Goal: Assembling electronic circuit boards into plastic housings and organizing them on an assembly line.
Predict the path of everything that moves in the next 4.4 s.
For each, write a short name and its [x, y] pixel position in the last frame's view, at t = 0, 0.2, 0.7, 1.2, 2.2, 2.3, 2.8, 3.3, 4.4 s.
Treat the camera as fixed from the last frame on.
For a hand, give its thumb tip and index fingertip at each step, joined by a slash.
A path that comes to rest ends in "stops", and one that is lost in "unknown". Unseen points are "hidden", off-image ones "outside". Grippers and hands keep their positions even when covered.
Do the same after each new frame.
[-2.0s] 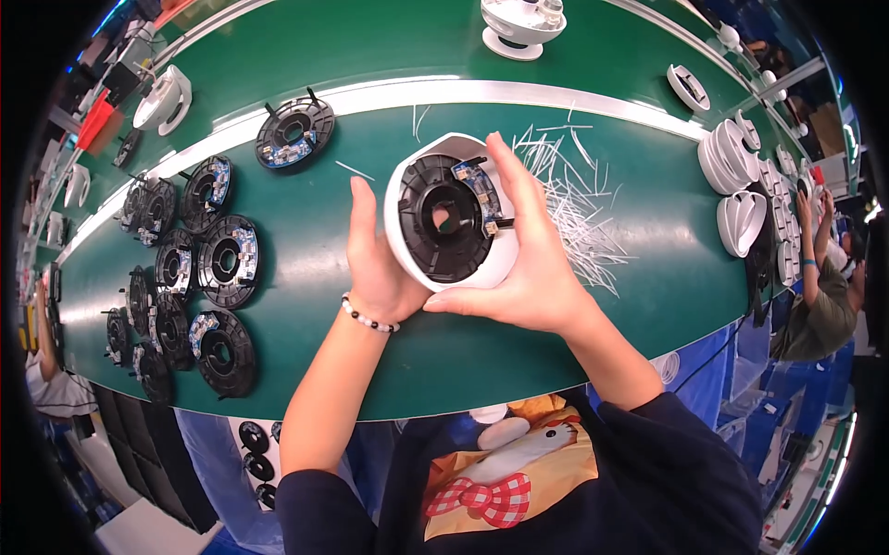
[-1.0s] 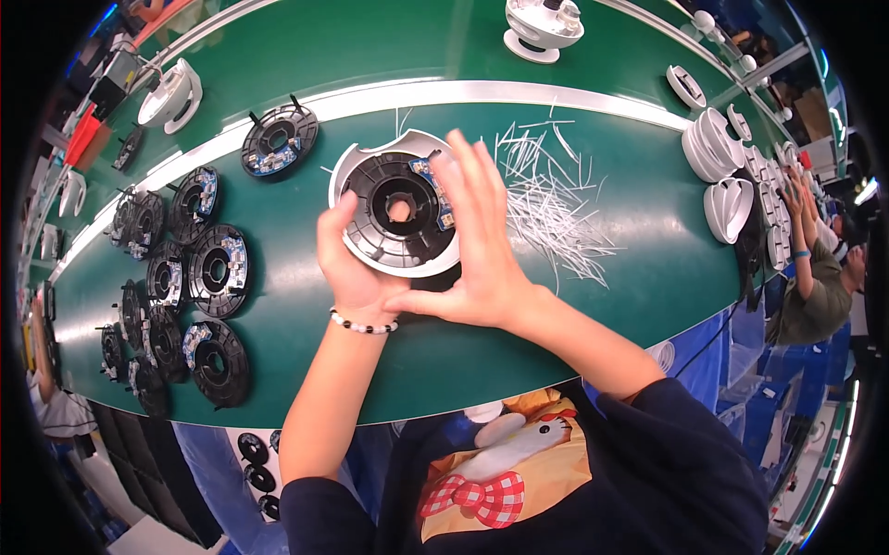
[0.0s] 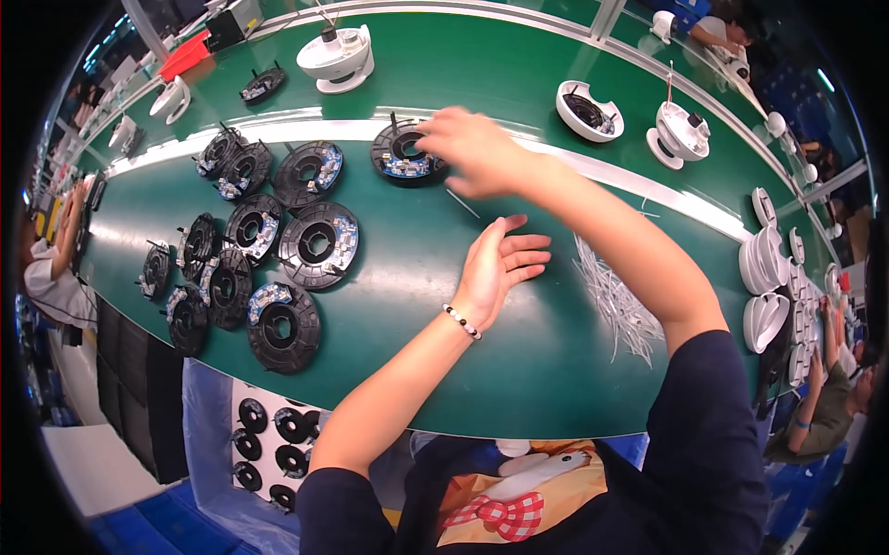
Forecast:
black disc with circuit board: [408, 151] [407, 150] [514, 226] [495, 237] [489, 215] [487, 216] [483, 214] [555, 257] [552, 283]
white plastic ring housing: [768, 321] [768, 321] [768, 321] [764, 316] [546, 316] [546, 316] [557, 303] [578, 261] [549, 282]
left hand: [499, 215]/[526, 221] [495, 221]/[518, 218] [431, 184]/[496, 184] [454, 210]/[490, 204] [470, 236]/[474, 189] [469, 237]/[473, 188] [465, 234]/[470, 187] [465, 206]/[568, 222] [484, 211]/[560, 232]
right hand: [456, 173]/[423, 143] [434, 167]/[412, 158] [559, 279]/[529, 248] [762, 305]/[763, 315] [513, 414]/[513, 316] [515, 410]/[515, 306] [538, 344]/[580, 253] [553, 318]/[623, 211] [536, 347]/[585, 217]

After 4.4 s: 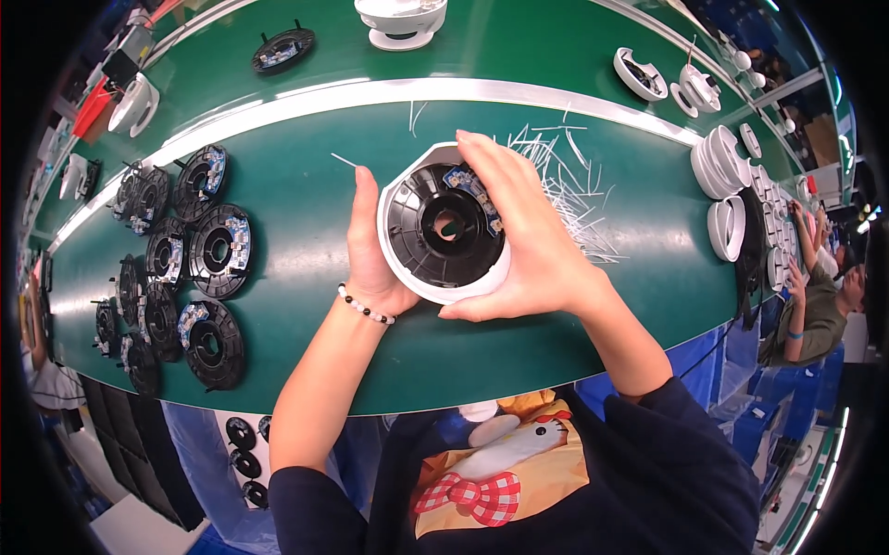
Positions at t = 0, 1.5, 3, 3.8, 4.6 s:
black disc with circuit board: [446, 225] [423, 212] [398, 164] [442, 178] [380, 61]
white plastic ring housing: [444, 223] [422, 210] [402, 159] [449, 180] [381, 63]
left hand: [353, 164]/[452, 163] [361, 184]/[416, 161] [343, 152]/[381, 189] [395, 170]/[391, 202] [327, 153]/[383, 166]
right hand: [453, 301]/[469, 138] [418, 284]/[462, 145] [449, 178]/[414, 165] [425, 77]/[456, 122] [402, 55]/[400, 69]

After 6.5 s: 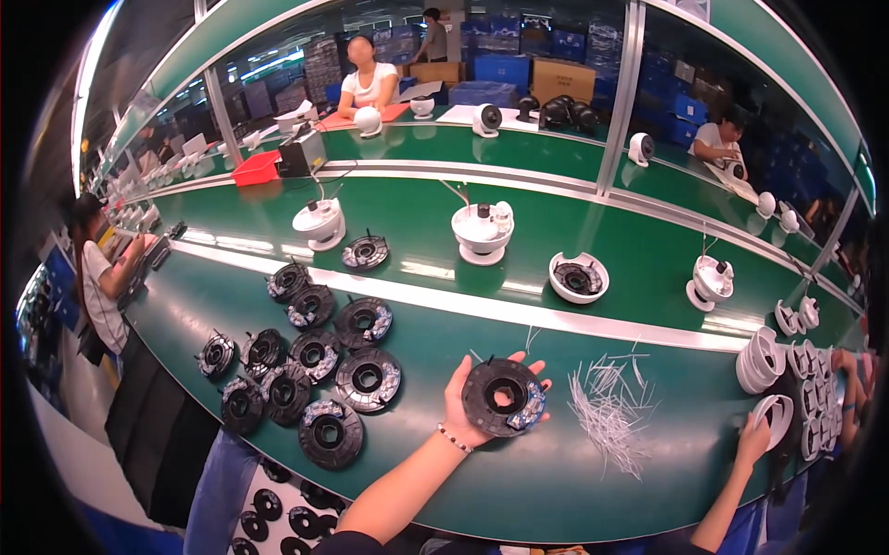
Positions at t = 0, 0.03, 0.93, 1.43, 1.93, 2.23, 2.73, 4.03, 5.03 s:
black disc with circuit board: [503, 397] [501, 397] [473, 371] [474, 374] [475, 377] [501, 385] [503, 393] [494, 371] [636, 311]
white plastic ring housing: [772, 422] [772, 423] [543, 447] [532, 445] [555, 377] [518, 384] [501, 393] [498, 368] [636, 312]
black disc with circuit board: [365, 253] [365, 253] [365, 253] [365, 253] [365, 253] [365, 253] [365, 253] [365, 253] [512, 286]
left hand: [466, 354]/[526, 352] [466, 353]/[526, 350] [425, 334]/[488, 322] unknown
right hand: [751, 416]/[757, 422] [752, 412]/[758, 419] [524, 499]/[529, 483] [532, 496]/[517, 415] [546, 404]/[578, 341] [505, 428]/[545, 334] [490, 440]/[523, 348] [510, 408]/[492, 390] [504, 309]/[511, 300]

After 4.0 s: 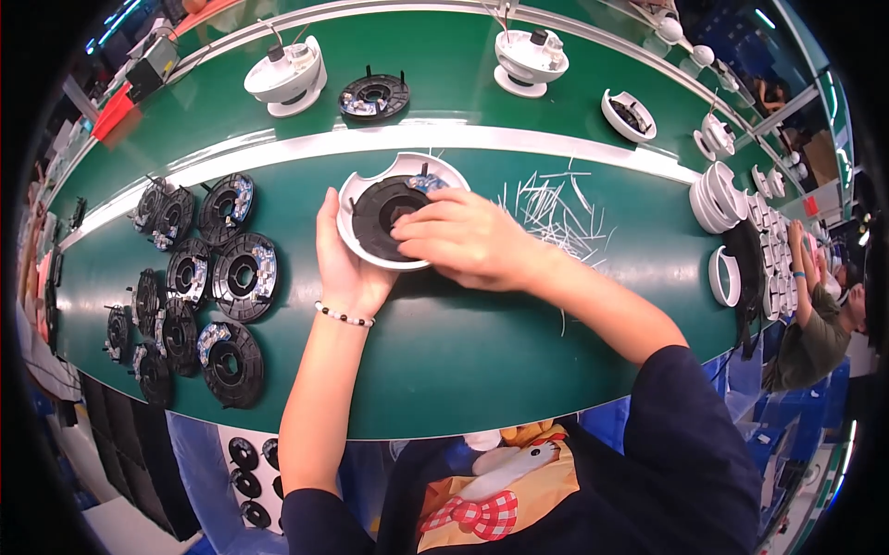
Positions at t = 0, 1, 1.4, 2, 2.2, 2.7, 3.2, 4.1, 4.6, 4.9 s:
black disc with circuit board: [397, 218] [601, 114] stops
white plastic ring housing: [403, 211] [601, 116] stops
black disc with circuit board: [374, 97] [407, 93] [451, 250] [418, 231] [401, 214] [398, 211] [465, 244] [444, 273] [443, 269] [425, 252]
white plastic ring housing: [724, 276] [724, 276] [724, 276] [699, 224] [518, 288] [482, 307] [479, 240] [442, 266] [440, 266] [423, 249]
left hand: [328, 191]/[386, 179] [345, 196]/[410, 194] [366, 199]/[422, 190] [358, 236]/[388, 209] [348, 226]/[372, 197] [366, 206]/[379, 171] [428, 231]/[445, 201] [374, 202]/[456, 207] [391, 233]/[439, 212] [374, 216]/[416, 193]
right hand: [437, 260]/[405, 243] [404, 131]/[412, 117] [534, 268]/[529, 208] [680, 240]/[686, 246] [499, 354]/[514, 347] [489, 368]/[469, 263] [456, 312]/[527, 182] [438, 337]/[476, 197] [429, 327]/[467, 207] [421, 309]/[440, 216]

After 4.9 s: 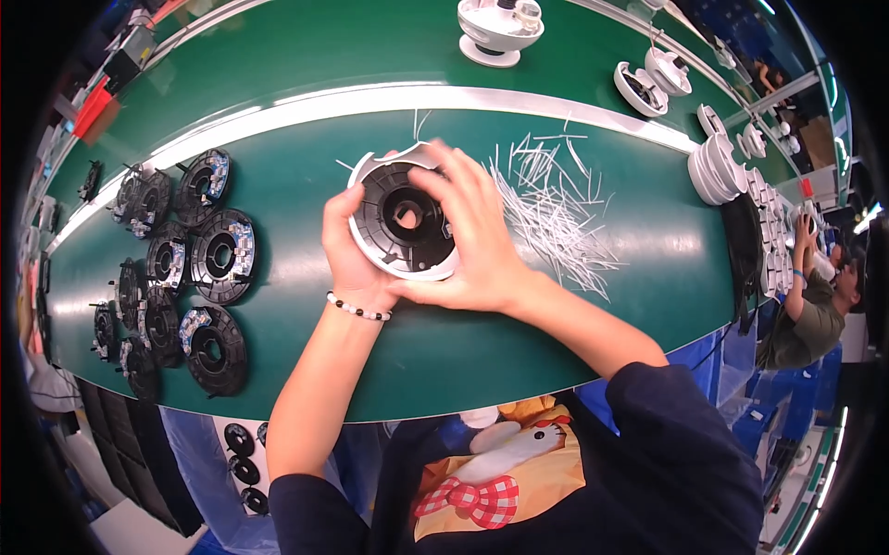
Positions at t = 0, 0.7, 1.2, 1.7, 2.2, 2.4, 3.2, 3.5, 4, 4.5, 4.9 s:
black disc with circuit board: [406, 218] [384, 47] [452, 57] stops
white plastic ring housing: [404, 215] [385, 47] [452, 58] stops
black disc with circuit board: [222, 255] [222, 255] [222, 255] [218, 261] [296, 263] [308, 255] [505, 212] [512, 228] [502, 230] [491, 229] [513, 80]
white plastic ring housing: [725, 166] [725, 166] [720, 170] [688, 140] [474, 313] [474, 313] [512, 219] [506, 233] [502, 231] [494, 228] [512, 79]
left hand: [351, 184]/[397, 157] [327, 168]/[389, 157] [323, 176]/[370, 165] [233, 272]/[212, 258] [271, 222]/[243, 206] [295, 232]/[251, 216] [422, 174]/[463, 166] [400, 176]/[471, 172] [388, 174]/[481, 177] [415, 193]/[467, 181] [371, 65]/[387, 70]
right hand: [406, 281]/[424, 181] [395, 75]/[382, 63] [694, 138]/[711, 127] [680, 186]/[684, 177] [505, 377]/[500, 332] [475, 373]/[461, 267] [474, 287]/[547, 156] [472, 313]/[522, 172] [466, 301]/[513, 176] [461, 290]/[509, 173] [656, 172]/[689, 144]

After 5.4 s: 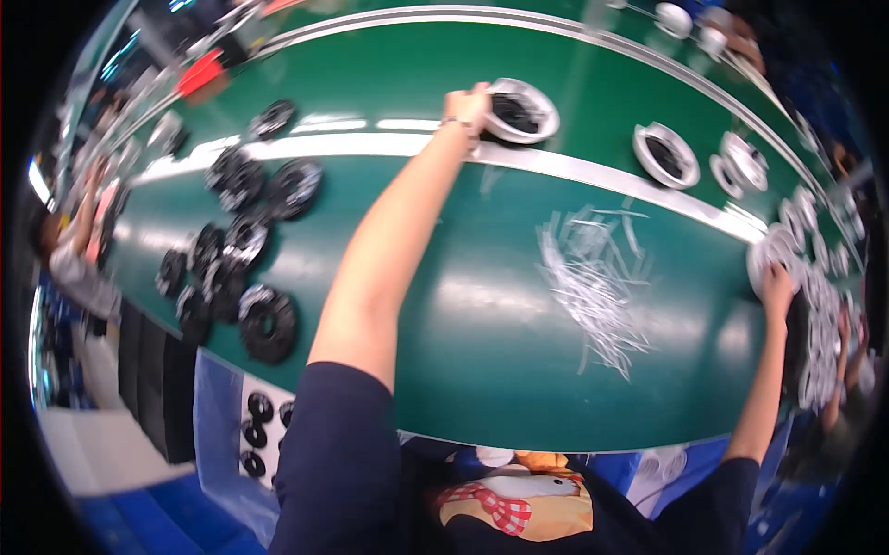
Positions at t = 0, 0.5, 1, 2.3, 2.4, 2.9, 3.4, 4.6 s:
black disc with circuit board: [515, 111] [606, 147] stops
white plastic ring housing: [518, 111] [552, 145] stops
black disc with circuit board: [293, 189] [300, 193] [422, 200] [492, 265] [494, 267] [487, 272] [486, 260] [541, 117]
white plastic ring housing: [776, 262] [638, 264] [490, 342] [496, 269] [496, 270] [487, 272] [489, 254] [541, 115]
black disc with circuit board: [274, 119] [274, 119] [274, 119] [274, 119] [274, 119] [274, 119] [274, 119] [421, 118]
white plastic ring housing: hidden [771, 261] [771, 261] [771, 261] [771, 261] [771, 261] [771, 261] [797, 274]
left hand: [482, 84]/[476, 97] [298, 196]/[278, 164] [412, 180]/[403, 168] [457, 216]/[507, 219] [449, 211]/[508, 221] [450, 231]/[503, 226] [453, 209]/[497, 215] [407, 107]/[384, 94]
right hand: [768, 265]/[768, 266] [648, 330]/[642, 326] [494, 399]/[504, 299] [489, 330]/[554, 209] [493, 329]/[552, 209] [481, 336]/[534, 215] [493, 330]/[567, 211] [796, 267]/[796, 272]

